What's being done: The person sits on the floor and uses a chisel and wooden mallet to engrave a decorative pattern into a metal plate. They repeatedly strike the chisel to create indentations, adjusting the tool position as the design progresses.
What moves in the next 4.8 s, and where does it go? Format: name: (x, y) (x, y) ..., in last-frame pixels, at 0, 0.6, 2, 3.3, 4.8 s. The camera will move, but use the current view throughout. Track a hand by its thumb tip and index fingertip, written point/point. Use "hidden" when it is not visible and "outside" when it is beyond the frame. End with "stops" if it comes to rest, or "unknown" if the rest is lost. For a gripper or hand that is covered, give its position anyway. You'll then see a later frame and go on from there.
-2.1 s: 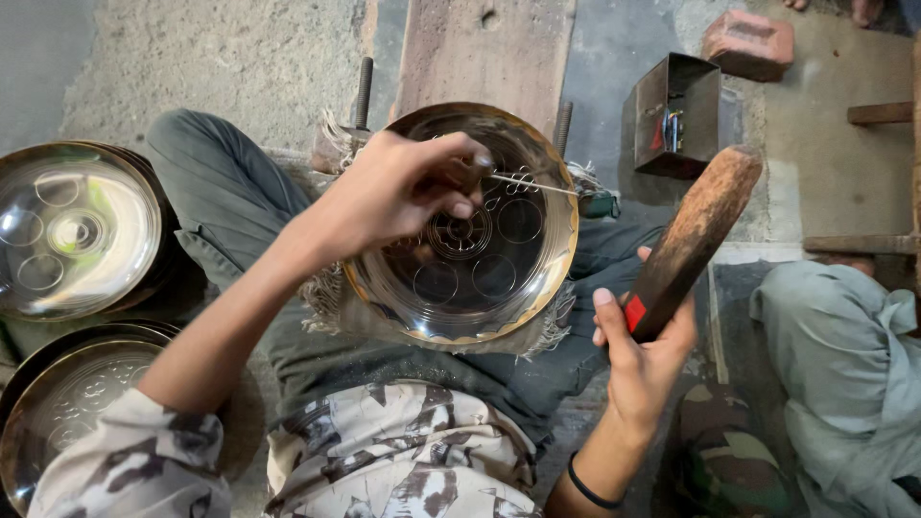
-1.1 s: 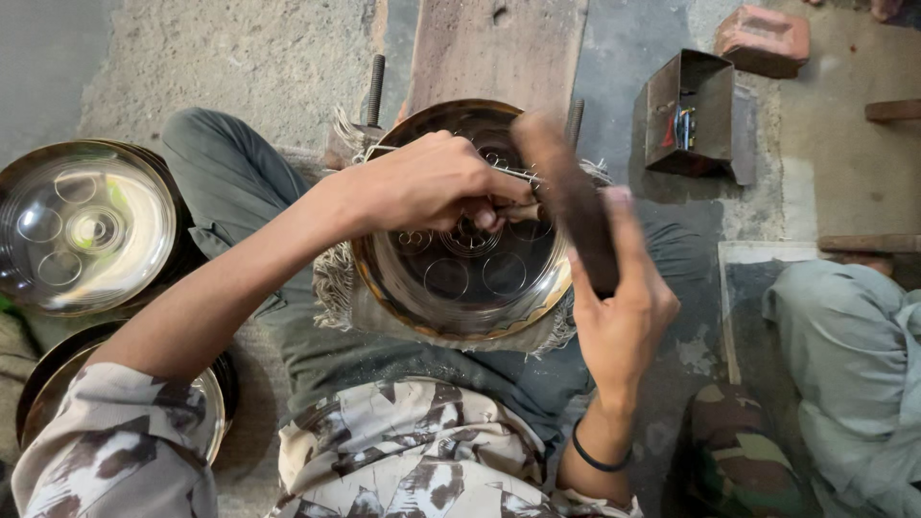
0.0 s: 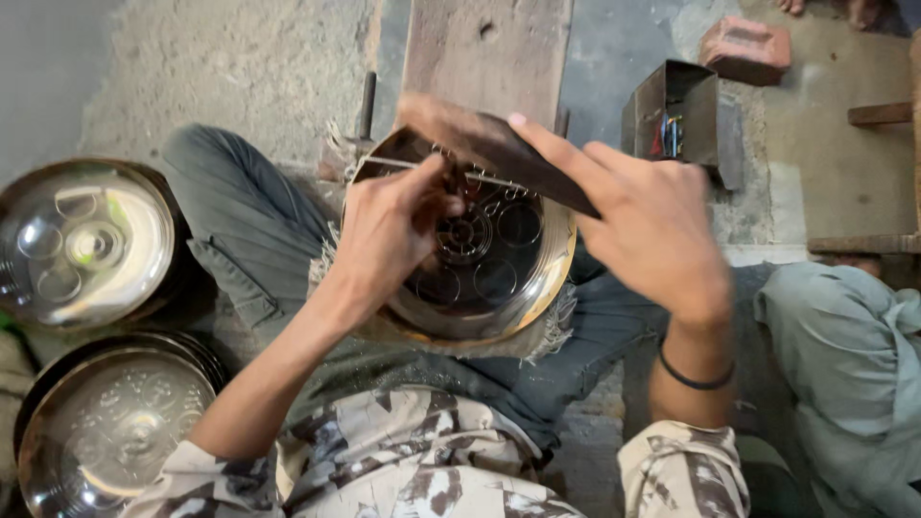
wooden mallet stick: (504, 152) (494, 153) (659, 239) (538, 159) (563, 224)
small metal chisel: (452, 176) (457, 177) (448, 187) (484, 187) (514, 226)
left hand: (435, 206)/(452, 160) (436, 211)/(462, 165) (463, 209)/(451, 173) (457, 220)/(484, 190) (470, 243)/(522, 211)
right hand: (561, 201)/(521, 120) (562, 203)/(520, 122) (605, 262)/(631, 248) (569, 176)/(567, 98) (602, 258)/(629, 208)

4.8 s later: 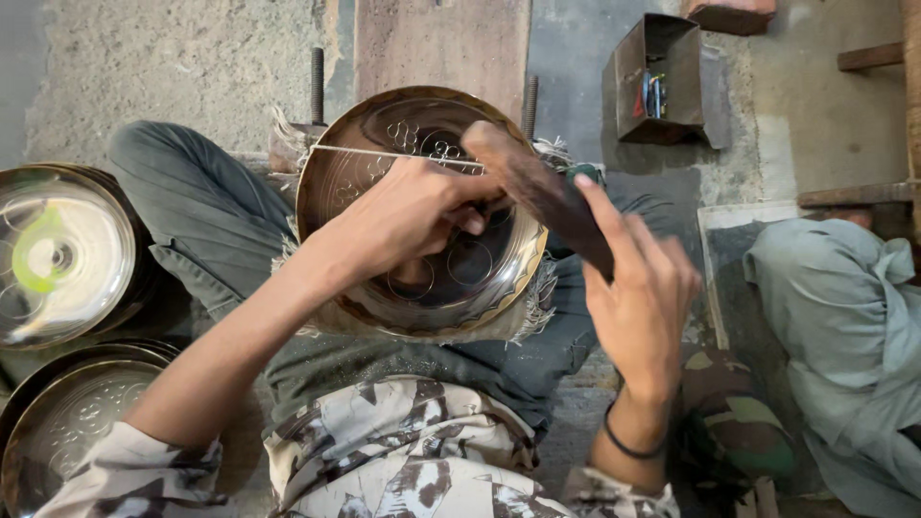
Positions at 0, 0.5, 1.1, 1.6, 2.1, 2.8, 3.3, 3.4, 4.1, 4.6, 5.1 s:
wooden mallet stick: (544, 197) (632, 250) (565, 82) (444, 103) (446, 98) (439, 34) (513, 145) (570, 126) (569, 218) (601, 148) (626, 235)
small metal chisel: (494, 203) (488, 187) (409, 159) (408, 154) (436, 150) (428, 154) (466, 168) (477, 169) (497, 176) (510, 171) (522, 207)
left hand: (450, 224)/(501, 186) (442, 218)/(488, 192) (424, 175)/(407, 155) (421, 177)/(411, 158) (425, 189)/(437, 153) (427, 186)/(427, 155) (441, 200)/(471, 155) (435, 213)/(477, 169) (451, 217)/(497, 175) (485, 213)/(502, 173) (475, 209)/(507, 210)
right hand: (586, 230)/(611, 176) (574, 290)/(621, 259) (542, 149)/(583, 116) (507, 101)/(493, 51) (528, 119)/(473, 48) (519, 91)/(460, 4) (601, 183)/(562, 101) (593, 175)/(600, 99) (568, 259)/(606, 210) (550, 218)/(581, 200) (562, 310)/(620, 254)

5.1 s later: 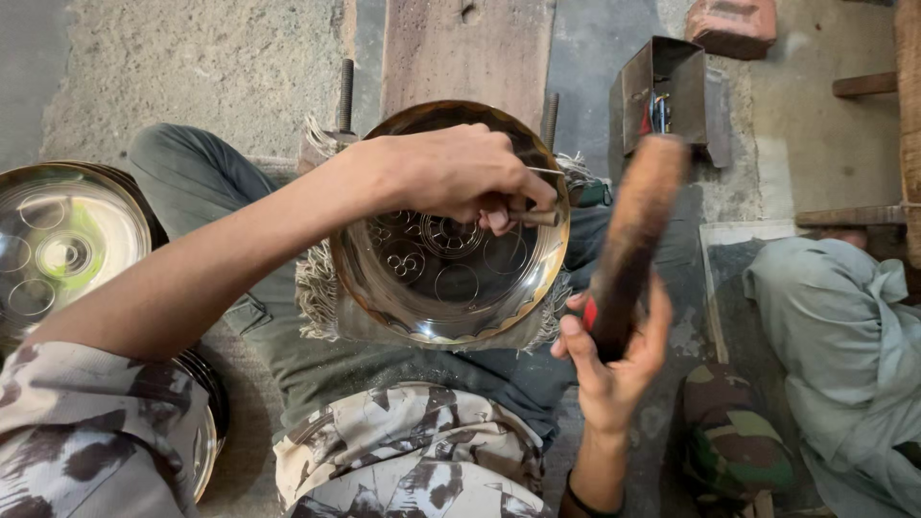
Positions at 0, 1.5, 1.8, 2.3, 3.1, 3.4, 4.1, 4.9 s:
wooden mallet stick: (633, 248) (639, 258) (608, 228) (603, 208) (564, 203) (673, 142) (639, 230) (684, 196)
small metal chisel: (532, 217) (519, 209) (514, 188) (509, 185) (500, 186) (482, 168) (506, 190) (505, 202)
left hand: (486, 218)/(518, 220) (489, 218)/(509, 203) (452, 199)/(526, 171) (454, 197)/(519, 177) (444, 198)/(508, 166) (438, 195)/(483, 166) (456, 203)/(496, 196) (453, 208)/(510, 191)
right hand: (569, 319)/(627, 266) (568, 311)/(648, 258) (590, 280)/(665, 223) (598, 269)/(650, 201) (583, 254)/(615, 173) (611, 203)/(638, 162) (591, 269)/(635, 245) (593, 257)/(663, 209)

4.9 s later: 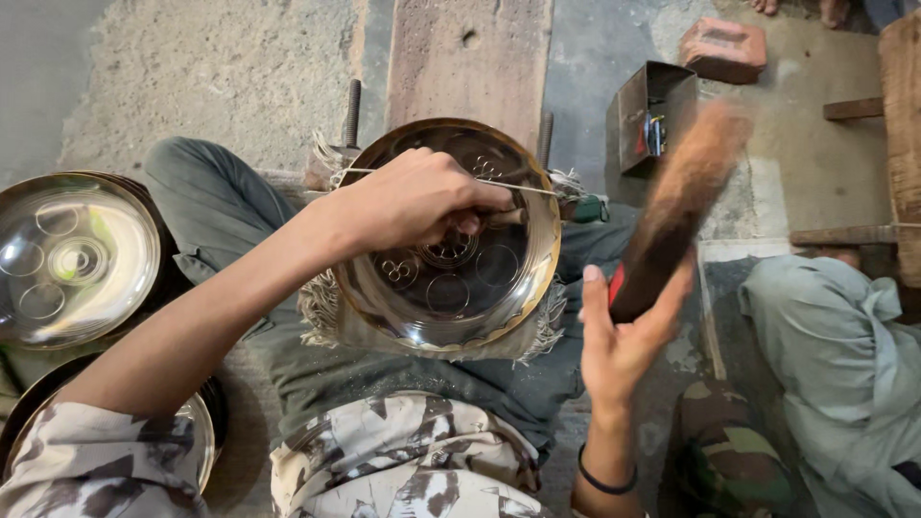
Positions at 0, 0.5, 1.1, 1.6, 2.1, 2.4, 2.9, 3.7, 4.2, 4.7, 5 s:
wooden mallet stick: (676, 213) (619, 187) (644, 116) (536, 121) (547, 127) (484, 163) (489, 120) (653, 248) (745, 204) (662, 197) (559, 216)
small metal chisel: (504, 217) (490, 200) (474, 179) (456, 175) (466, 187) (463, 192) (423, 178) (483, 198) (493, 210) stops
left hand: (453, 222)/(509, 207) (435, 223)/(493, 184) (425, 211)/(467, 167) (411, 216)/(453, 168) (412, 223)/(466, 179) (435, 212)/(463, 174) (404, 215)/(418, 175) (455, 226)/(486, 193) (458, 238)/(488, 204) (453, 231)/(492, 198) (467, 239)/(498, 201)
right hand: (588, 272)/(656, 226) (569, 256)/(614, 198) (572, 200)/(661, 134) (541, 185)/(569, 100) (550, 228)/(551, 158) (534, 208)/(530, 146) (541, 200)/(506, 122) (595, 270)/(634, 256) (637, 226)/(737, 187) (587, 245)/(632, 193) (589, 245)/(608, 184)

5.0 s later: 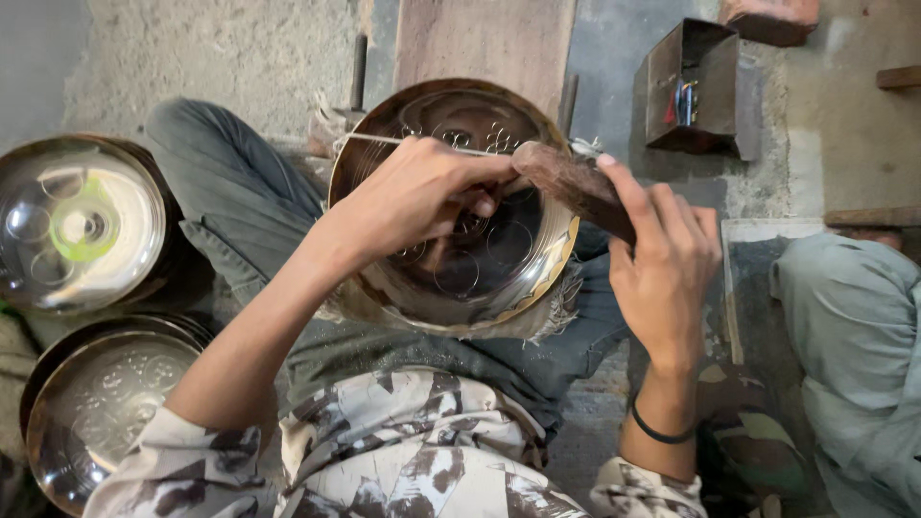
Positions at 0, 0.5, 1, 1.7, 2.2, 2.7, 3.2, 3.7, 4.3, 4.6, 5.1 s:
wooden mallet stick: (578, 190) (569, 166) (518, 130) (545, 64) (623, 30) (511, 63) (535, 147) (619, 160) (612, 246) (583, 255) (645, 247)
small metal chisel: (509, 186) (489, 175) (446, 170) (452, 163) (442, 160) (449, 160) (463, 172) (507, 181) (528, 225) (522, 236) (519, 188)
left hand: (480, 213)/(514, 173) (439, 222)/(471, 178) (442, 193)/(450, 160) (444, 195)/(448, 160) (436, 189)/(437, 144) (439, 196)/(449, 165) (441, 202)/(461, 169) (442, 225)/(506, 173) (470, 222)/(526, 210) (474, 232)/(516, 227) (463, 196)/(528, 178)
right hand: (609, 222)/(635, 156) (620, 199)/(609, 122) (610, 129)/(551, 64) (605, 116)/(582, 26) (598, 66)/outside (599, 106)/(520, 39) (618, 159)/(594, 83) (619, 199)/(656, 110) (618, 262)/(677, 220) (600, 276)/(633, 227) (594, 261)/(613, 245)

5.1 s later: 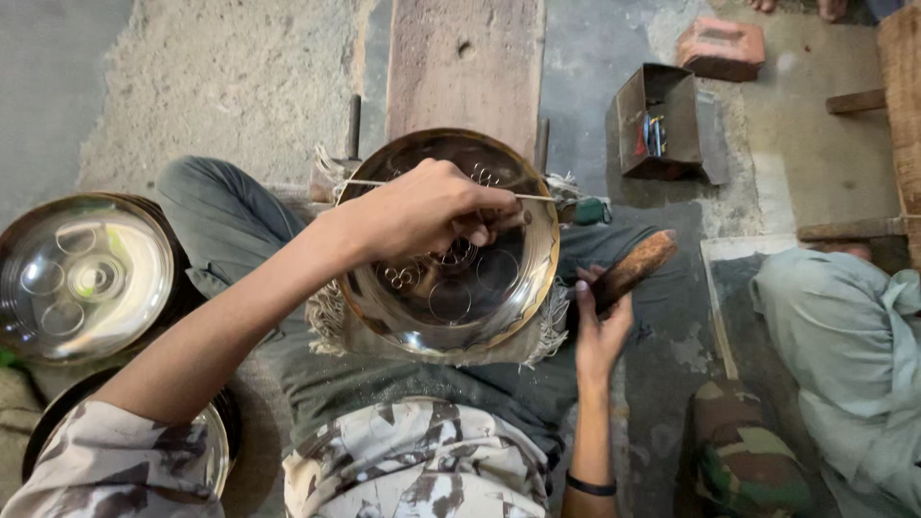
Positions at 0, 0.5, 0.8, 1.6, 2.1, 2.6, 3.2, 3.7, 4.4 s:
wooden mallet stick: (630, 270) (615, 230) (566, 237) (520, 148) (440, 158) (417, 138) (647, 202) (681, 146) (510, 115)
small metal chisel: (505, 220) (502, 216) (498, 220) (456, 192) (428, 202) (435, 192) (428, 189) (426, 185) (447, 182)
left hand: (453, 231)/(513, 211) (467, 232)/(495, 213) (452, 234)/(489, 214) (431, 223)/(458, 179) (426, 219)/(427, 189) (439, 218)/(436, 198) (445, 210)/(429, 176) (436, 209)/(425, 179) (441, 213)/(449, 178)
right hand: (584, 286)/(600, 270) (615, 249)/(643, 226) (591, 251)/(610, 219) (570, 200)/(548, 127) (527, 143)/(457, 101) (497, 156)/(450, 91) (597, 231)/(632, 209) (613, 191)/(636, 173) (509, 145)/(515, 85)

